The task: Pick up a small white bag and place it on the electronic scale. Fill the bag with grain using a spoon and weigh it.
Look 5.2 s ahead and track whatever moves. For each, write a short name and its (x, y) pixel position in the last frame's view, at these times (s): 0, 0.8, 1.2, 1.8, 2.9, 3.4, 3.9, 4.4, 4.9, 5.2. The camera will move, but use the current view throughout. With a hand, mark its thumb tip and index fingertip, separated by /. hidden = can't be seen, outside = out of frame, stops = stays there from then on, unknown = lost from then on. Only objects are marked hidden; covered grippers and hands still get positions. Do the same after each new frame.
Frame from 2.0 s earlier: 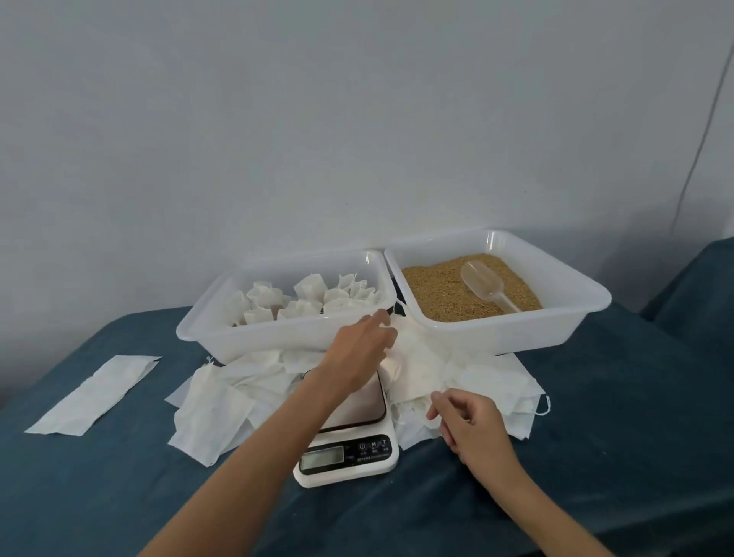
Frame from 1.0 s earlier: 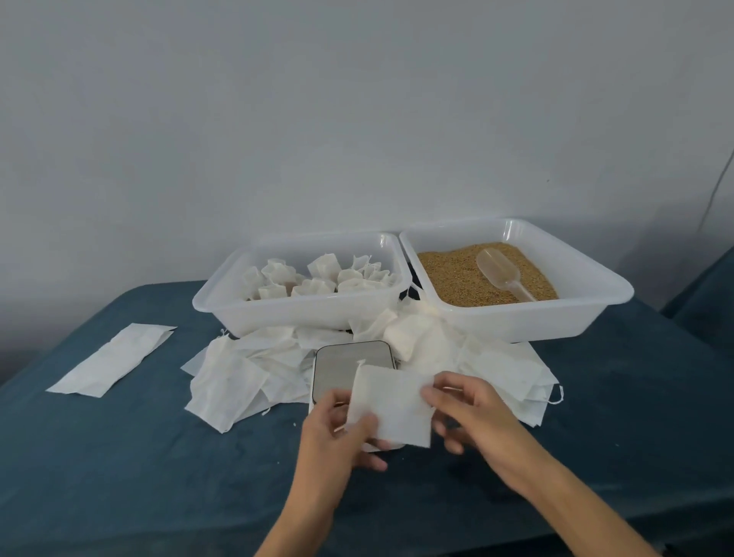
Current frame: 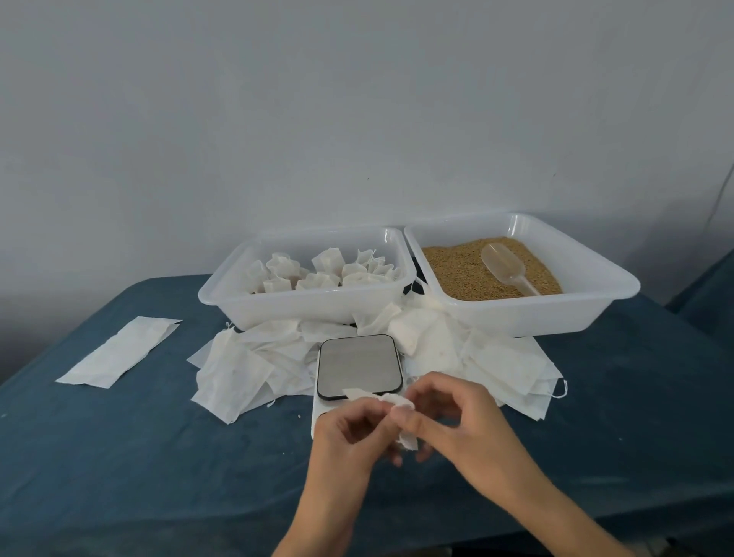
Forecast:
small white drawstring bag: (390, 413) (384, 398) (402, 424) (400, 427) (405, 382) (409, 389) (393, 328) (377, 312) stops
clear plastic scoop: (508, 268) (508, 268) (508, 268) (508, 268) (508, 268) (508, 268) (509, 268) (509, 268) (517, 256) (495, 277)
left hand: (407, 412)/(415, 426) (402, 407)/(405, 395) (392, 406)/(391, 392) (393, 398)/(385, 382) (368, 395)/(377, 378) (436, 426)/(412, 344) (419, 328)/(404, 321) (403, 310)/(394, 304) (399, 314)/(391, 308) (399, 315)/(391, 308)
right hand: (393, 409)/(399, 410) (395, 402)/(399, 407) (398, 408)/(401, 394) (385, 438)/(410, 448) (426, 375)/(411, 394) (413, 378)/(444, 411) (438, 244)/(432, 271) (516, 286)/(522, 275) (550, 236)/(542, 239) (514, 265)/(510, 270)

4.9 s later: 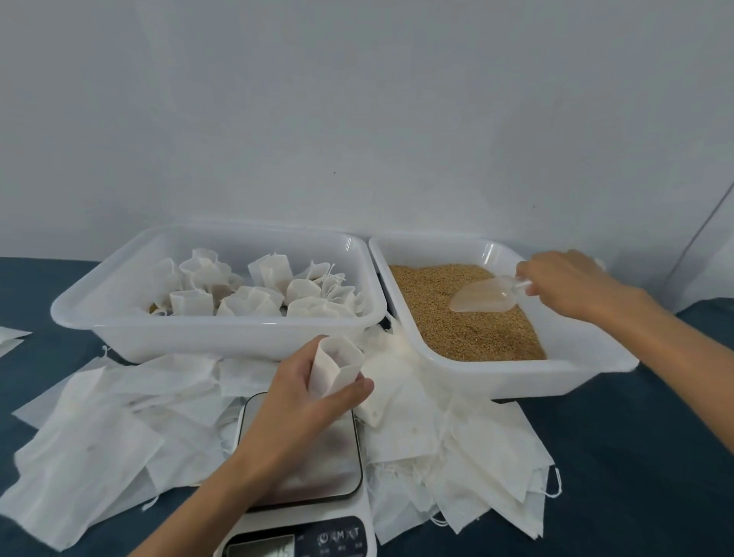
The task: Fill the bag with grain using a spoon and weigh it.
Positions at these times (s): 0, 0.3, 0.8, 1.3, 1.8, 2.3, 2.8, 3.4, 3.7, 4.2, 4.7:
small white drawstring bag: (334, 374) (332, 376) (332, 379) (332, 387) (325, 394) (323, 394) (323, 394) stops
clear plastic scoop: (495, 294) (469, 314) (467, 306) (436, 318) (406, 333) (393, 333) (390, 334) (390, 334) (389, 335) (386, 334) (384, 331)
left hand: (370, 382)/(357, 366) (370, 382)/(356, 365) (369, 388)/(358, 371) (369, 399)/(359, 375) (362, 395)/(352, 371) (365, 393)/(353, 368) (365, 392)/(352, 359) (363, 394)/(353, 364) (366, 397)/(353, 369) (358, 394)/(347, 365) (354, 394)/(343, 364)
right hand: (543, 281)/(532, 282) (498, 307)/(493, 313) (493, 312)/(495, 309) (476, 320)/(461, 306) (461, 319)/(435, 305) (456, 311)/(430, 295) (454, 305)/(426, 293) (455, 309)/(429, 292) (448, 299)/(429, 291) (448, 308)/(425, 290) (447, 296)/(426, 287)

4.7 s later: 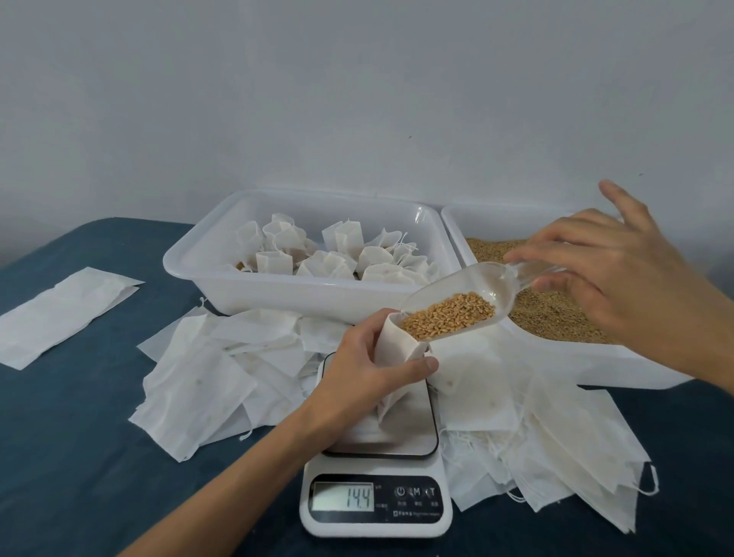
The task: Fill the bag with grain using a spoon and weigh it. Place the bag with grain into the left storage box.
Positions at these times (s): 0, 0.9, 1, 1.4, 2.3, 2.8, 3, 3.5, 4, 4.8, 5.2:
small white drawstring bag: (397, 356) (395, 357) (396, 357) (396, 357) (395, 356) (394, 356) (394, 357) (392, 357) (394, 344) (300, 231) (297, 240)
clear plastic scoop: (468, 300) (465, 298) (466, 298) (466, 295) (465, 295) (465, 295) (465, 296) (534, 258) (550, 311) stops
left hand: (436, 360)/(423, 330) (431, 360)/(422, 329) (431, 360)/(422, 329) (429, 361)/(421, 327) (430, 359)/(421, 326) (430, 358)/(420, 324) (431, 360)/(419, 324) (426, 360)/(414, 327) (398, 308)/(423, 337) (305, 209)/(303, 214) (294, 234)/(292, 223)
right hand: (544, 267)/(520, 256) (545, 273)/(515, 256) (545, 267)/(516, 254) (546, 270)/(515, 251) (539, 267)/(515, 249) (541, 267)/(514, 248) (542, 269)/(514, 251) (570, 287)/(569, 272) (531, 273)/(532, 280) (455, 344)/(448, 367) (461, 338)/(455, 343)

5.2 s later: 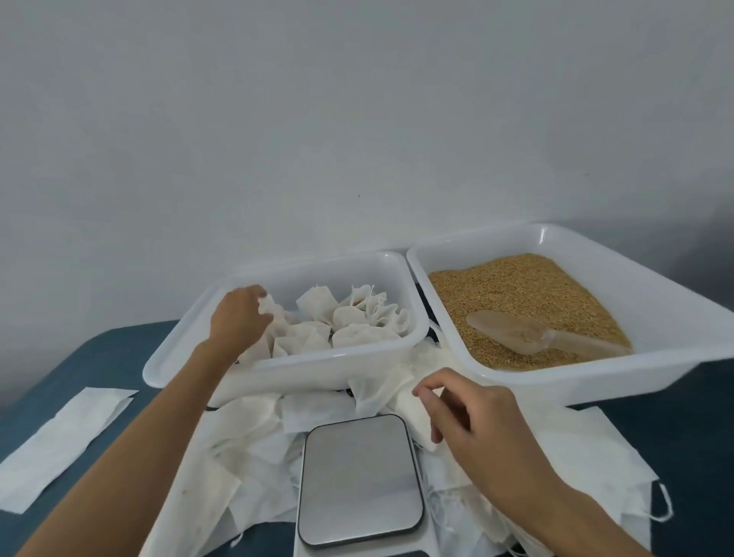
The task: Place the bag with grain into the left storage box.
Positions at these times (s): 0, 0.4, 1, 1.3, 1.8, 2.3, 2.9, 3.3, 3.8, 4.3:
small white drawstring bag: hidden (415, 389) (407, 386) (404, 387) (397, 392) (419, 401) (410, 397) (411, 385) stops
left hand: (266, 313)/(263, 303) (408, 392)/(414, 374) (398, 383)/(389, 390) (376, 390)/(377, 387) (375, 385)/(386, 388) (409, 398)/(420, 393) (398, 402)/(409, 389) (385, 390)/(377, 366) (397, 414)/(393, 379) (367, 395)/(369, 374)
right hand: (420, 394)/(416, 401) (423, 420)/(428, 427) (412, 394)/(420, 351) (407, 406)/(417, 409) (421, 396)/(438, 379) (402, 393)/(425, 393) (431, 400)/(410, 396) (438, 379)/(429, 396) (422, 390)/(432, 409) (426, 387)/(454, 433)

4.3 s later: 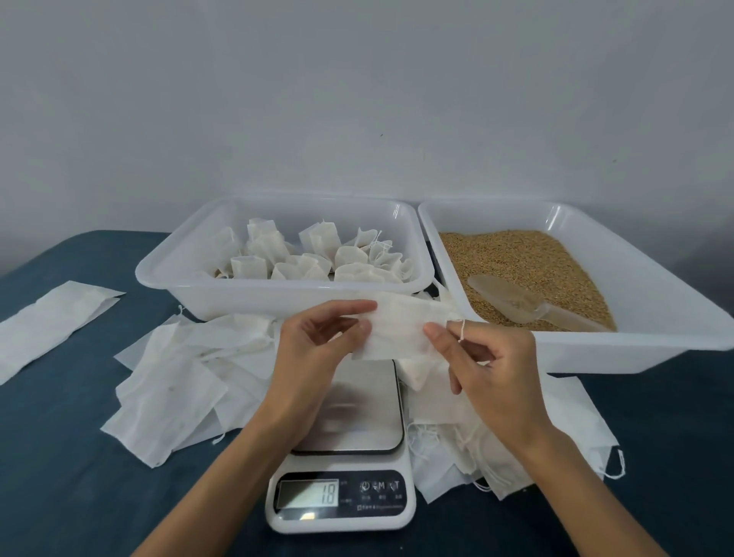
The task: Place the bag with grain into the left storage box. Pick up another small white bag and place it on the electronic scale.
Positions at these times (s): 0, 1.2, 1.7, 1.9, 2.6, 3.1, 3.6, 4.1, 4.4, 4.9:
clear plastic scoop: (518, 302) (518, 302) (518, 302) (518, 302) (518, 302) (518, 302) (523, 301) (558, 282) (523, 303) (515, 287)
small white drawstring bag: (408, 327) (414, 321) (398, 327) (395, 356) (377, 364) (361, 353) (345, 351) stops
left hand: (366, 327)/(373, 307) (377, 343)/(380, 294) (409, 369)/(387, 277) (405, 370)/(408, 317) (416, 375)/(416, 345) (405, 358)/(384, 341) (384, 348)/(375, 331) stops
right hand: (431, 324)/(450, 370) (444, 313)/(438, 340) (423, 320)/(433, 352) (387, 312)/(410, 355) (350, 288)/(379, 360) (417, 220)/(417, 272) (536, 321)/(544, 299) (590, 281)/(596, 277) (545, 305)/(568, 306) (543, 291)/(554, 291)

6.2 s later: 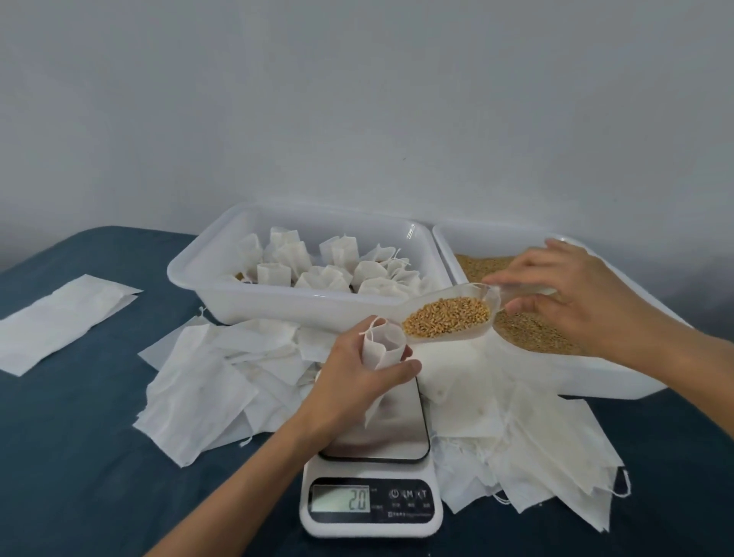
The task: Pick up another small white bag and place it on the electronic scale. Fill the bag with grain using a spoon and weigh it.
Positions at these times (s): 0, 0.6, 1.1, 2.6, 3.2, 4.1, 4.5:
clear plastic scoop: (459, 311) (447, 308) (444, 309) stops
right hand: (509, 305)/(483, 282) (512, 294)/(483, 270) (521, 288)/(486, 268) (509, 290)/(484, 265) (511, 291)/(483, 267) (508, 289)/(483, 266) (515, 291)/(482, 269)

